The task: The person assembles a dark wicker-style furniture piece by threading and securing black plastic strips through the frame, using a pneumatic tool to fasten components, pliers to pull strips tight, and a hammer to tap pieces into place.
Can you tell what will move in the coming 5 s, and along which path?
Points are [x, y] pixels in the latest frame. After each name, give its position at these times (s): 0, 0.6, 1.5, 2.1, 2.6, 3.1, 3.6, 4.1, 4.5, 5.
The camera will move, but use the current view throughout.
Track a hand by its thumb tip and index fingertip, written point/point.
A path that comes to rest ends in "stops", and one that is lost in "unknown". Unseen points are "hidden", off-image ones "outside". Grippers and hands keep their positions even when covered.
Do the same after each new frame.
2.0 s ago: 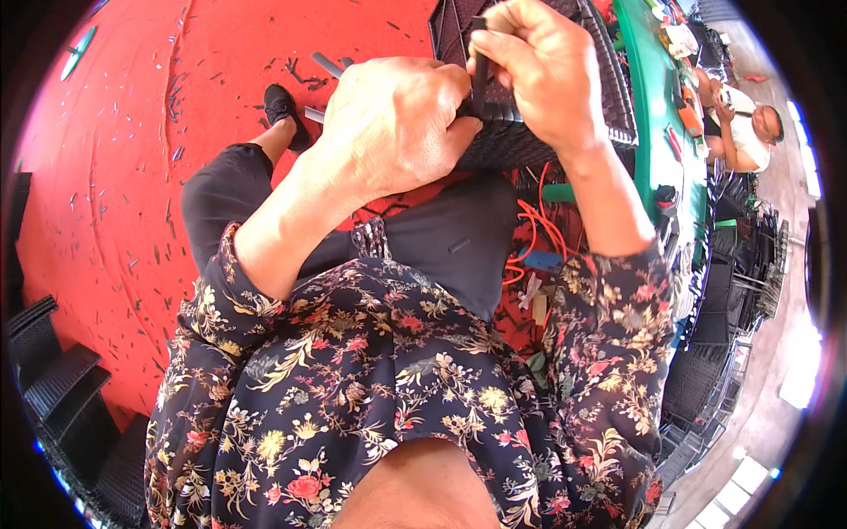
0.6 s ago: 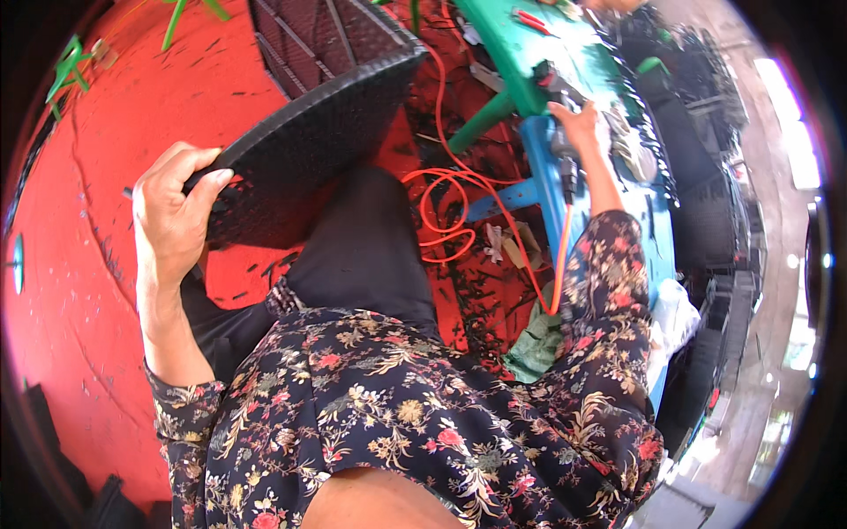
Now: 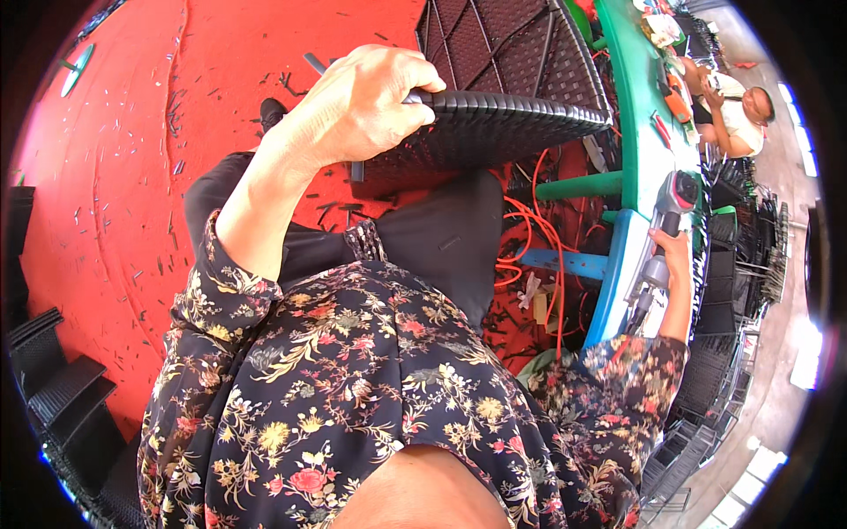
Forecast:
dark wicker chair frame: [496, 106] [510, 94] [519, 111] [531, 133] [522, 95] [503, 86] [490, 84] [504, 74] [506, 76] [503, 59]
gray pneumatic staple gun: [666, 238] [612, 195] [597, 204] [672, 259] [667, 248] [653, 234] stops
yellow-handled cutting pliers: hidden hidden hidden hidden [636, 360] [636, 360] [632, 330] [660, 213] [563, 108] [519, 90]
black plastic strip: hidden hidden hidden hidden hidden hidden hidden [431, 32] [469, 34] [480, 48]
left hand: [418, 109]/[426, 88] [474, 123]/[480, 102] [494, 137]/[501, 113] [454, 118]/[459, 88] [380, 83]/[399, 58] [364, 59]/[384, 36] [365, 65]/[377, 39] [419, 79]/[446, 8] [430, 85]/outside [423, 95]/outside
right hand: [652, 230]/[655, 231] [599, 319]/[603, 279] [601, 302]/[605, 279] [657, 250]/[679, 236] [651, 228]/[671, 234] [615, 362]/[629, 372] [633, 323]/[645, 329] [691, 237]/[611, 176] [546, 147]/[573, 101] [526, 120]/[541, 81]

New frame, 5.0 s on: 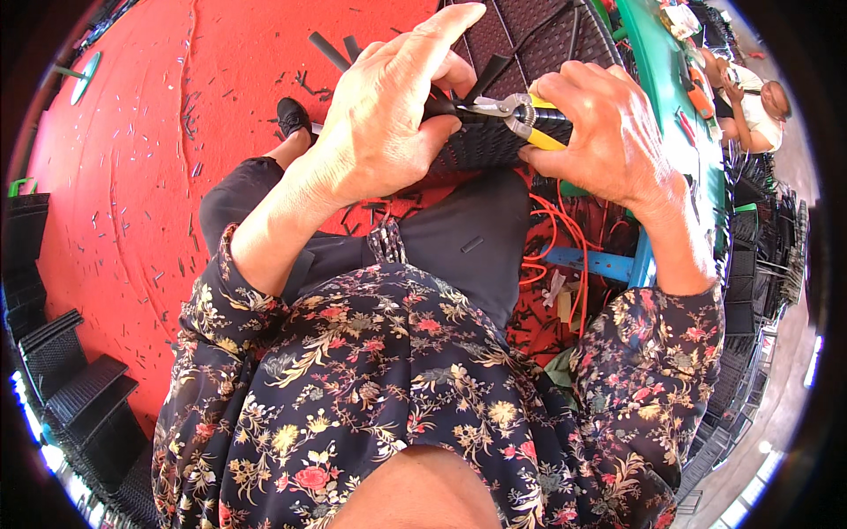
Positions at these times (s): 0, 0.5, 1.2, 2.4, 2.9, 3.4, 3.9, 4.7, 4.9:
dark wicker chair frame: [510, 86] [527, 104] [519, 105] [471, 97] [513, 115] [514, 109] [510, 111] [485, 84] [505, 54]
yellow-handled cutting pliers: [527, 118] [596, 129] [650, 351] hidden hidden hidden hidden hidden hidden
wooden-handled hammer: [664, 322] [664, 322] [664, 322] [575, 146] [554, 119] [669, 146] [668, 330] [670, 327] [672, 323]
black plastic strip: [487, 77] [502, 115] hidden hidden hidden hidden hidden hidden hidden
black plastic strip: hidden hidden hidden hidden hidden hidden hidden [512, 81] [547, 75]
left hand: [441, 126]/[465, 3] [452, 106]/[483, 3] [375, 93]/[402, 40] [398, 94]/[413, 41] [419, 80]/[451, 30] [410, 83]/[446, 31] [409, 71]/[421, 16] [469, 247]/[492, 223] [482, 144]/[504, 116]
right hand: [539, 137]/[549, 98] [581, 153]/[602, 132] [663, 327]/[674, 340] [596, 194]/[605, 131] [579, 165]/[573, 103] [663, 176]/[680, 131] [681, 333]/[694, 324] [473, 105]/[476, 89] [499, 82]/[495, 79]

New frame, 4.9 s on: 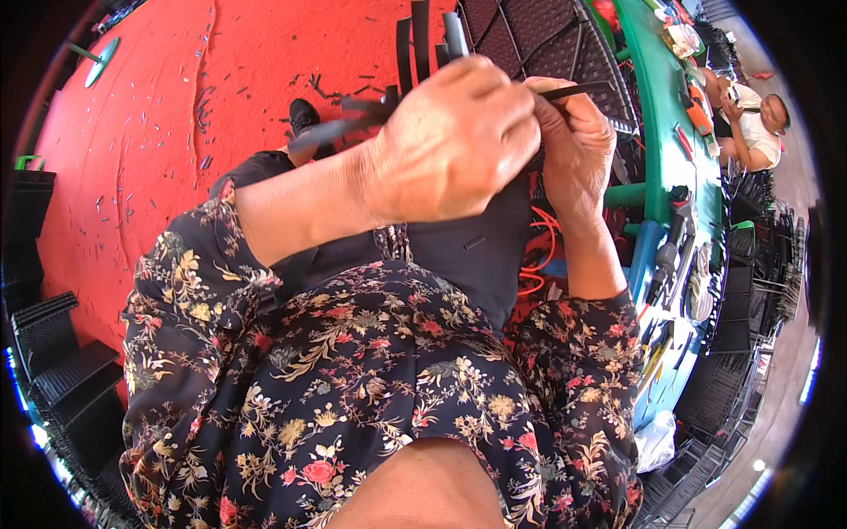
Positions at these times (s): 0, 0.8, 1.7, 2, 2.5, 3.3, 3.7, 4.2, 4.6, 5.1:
dark wicker chair frame: [529, 66] [513, 89] [518, 100] [528, 99] [506, 143] [505, 105] [521, 136] [523, 143] stops
black plastic strip: [569, 91] [570, 71] [607, 95] [598, 123] [592, 202] [572, 49] [487, 84] [471, 99] stops
left hand: [498, 152]/[523, 127] [479, 140]/[453, 118] [477, 152]/[481, 129] [447, 200]/[463, 188] [445, 272]/[429, 251] [478, 134]/[461, 133] [469, 144]/[465, 130] [458, 147]/[490, 128] [449, 142]/[485, 121] [442, 161]/[483, 125]
right hand: [521, 93]/[518, 89] [545, 80]/[530, 107] [575, 99]/[557, 113] [586, 132]/[571, 129] [631, 190]/[593, 201] [565, 61]/[548, 93] [451, 10]/[461, 43] [439, 76]/[464, 86] [469, 106]/[464, 93] [475, 86]/[457, 84]

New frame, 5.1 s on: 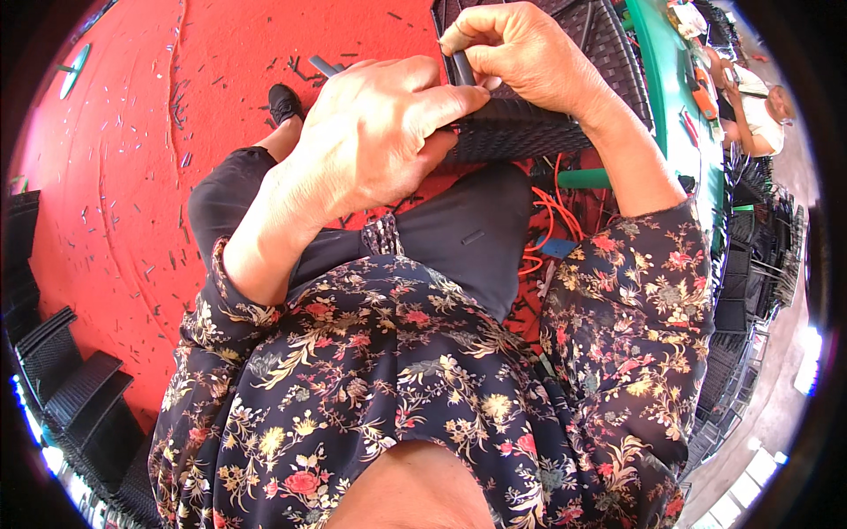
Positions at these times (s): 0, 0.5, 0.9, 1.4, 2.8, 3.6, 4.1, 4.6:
dark wicker chair frame: [523, 119] [528, 128] [532, 128] [520, 51] [521, 87] [509, 127] [515, 75] [513, 115]
black plastic strip: [462, 69] [462, 101] [469, 102] [479, 104] [538, 161] [564, 202] [520, 144] [470, 88]
left hand: [435, 136]/[481, 96] [444, 151]/[493, 113] [456, 143]/[498, 106] [457, 117]/[472, 86] [464, 194]/[468, 156] [498, 245]/[454, 213] [447, 167]/[449, 137] [438, 117]/[432, 92]
right hand: [470, 54]/[450, 52] [475, 111]/[459, 107] [480, 101]/[443, 96] [494, 111]/[507, 109] [507, 186]/[539, 70] [518, 216]/[577, 196] [501, 150]/[533, 134] [463, 94]/[479, 81]

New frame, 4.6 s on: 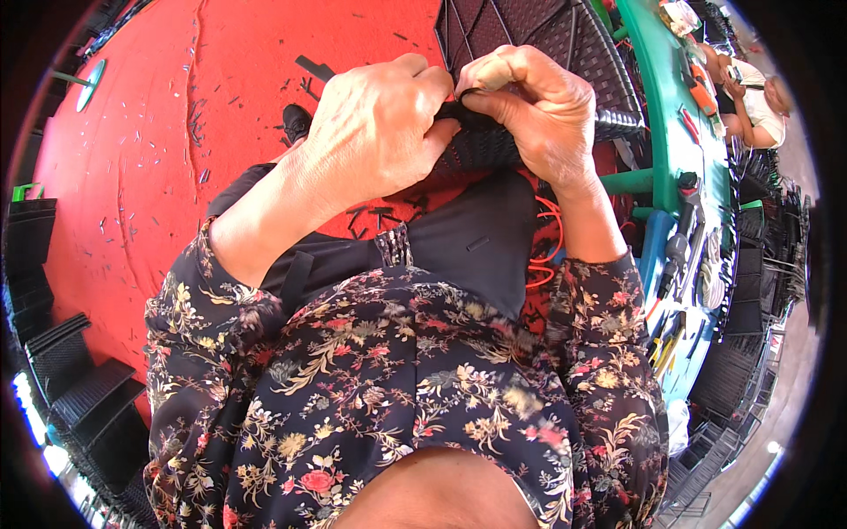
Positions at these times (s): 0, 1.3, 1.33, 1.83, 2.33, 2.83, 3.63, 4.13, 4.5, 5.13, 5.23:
dark wicker chair frame: [510, 119] [501, 117] [491, 111] [534, 69] [525, 55] [497, 84] [516, 94] [533, 82] [578, 132] [571, 115] [572, 114]
black plastic strip: [466, 95] [464, 90] [462, 94] [466, 99] [469, 105] [473, 111] [567, 195] [556, 171] [471, 98] [460, 59] [462, 60]
left hand: [439, 125]/[431, 101] [451, 125]/[431, 107] [450, 127]/[430, 108] [460, 143]/[442, 128] [461, 140]/[439, 124] [457, 137]/[439, 117] [497, 195]/[481, 144] [470, 174]/[475, 141] [486, 124]/[472, 116] [469, 85]/[452, 80] [472, 85]/[454, 80]
right hand: [460, 101]/[473, 87] [508, 73]/[508, 39] [536, 64]/[532, 27] [636, 424]/[432, 262] [523, 438]/[317, 295] [526, 148]/[553, 80] [533, 198]/[542, 163] [527, 175]/[534, 141] [605, 174]/[616, 172] [698, 326]/[700, 325] [692, 327]/[693, 326]

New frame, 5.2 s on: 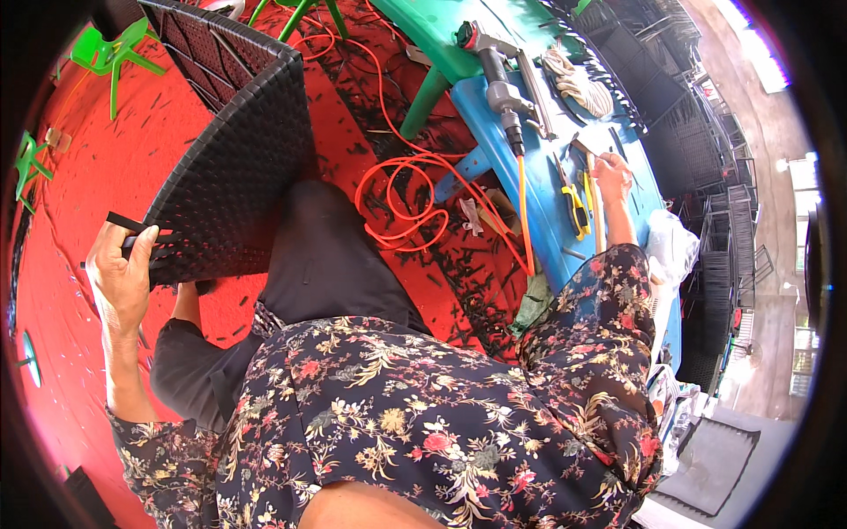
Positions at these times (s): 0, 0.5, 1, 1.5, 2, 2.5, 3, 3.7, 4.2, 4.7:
dark wicker chair frame: [238, 139] [245, 140] [251, 140] [209, 163] [217, 180] [204, 206] [234, 148] [238, 124] [243, 116] [245, 109]
gray pneumatic staple gun: [504, 82] [504, 82] [504, 82] [513, 65] [364, 34] [271, 213] [252, 235] [252, 207] [251, 202] [250, 197]
black plastic strip: [127, 222] [129, 222] [132, 224] [154, 209] [156, 176] [157, 160] [148, 168] hidden hidden hidden
left hand: [146, 228]/[137, 236] [148, 228]/[141, 233] [156, 227]/[146, 236] [178, 229]/[154, 232] [171, 188]/[155, 201] [174, 177]/[162, 186] [162, 187]/[150, 201] [154, 160]/[143, 179] [155, 150]/[145, 170] [151, 147]/[145, 164]
right hand: [597, 158]/[599, 155] [571, 130]/[574, 124] [565, 108]/[576, 105] [511, 67]/[518, 51] [430, 44]/[441, 32] [294, 256]/[278, 181] [293, 272]/[258, 216] [268, 265]/[250, 235] [263, 260]/[248, 231] [259, 260]/[245, 221]

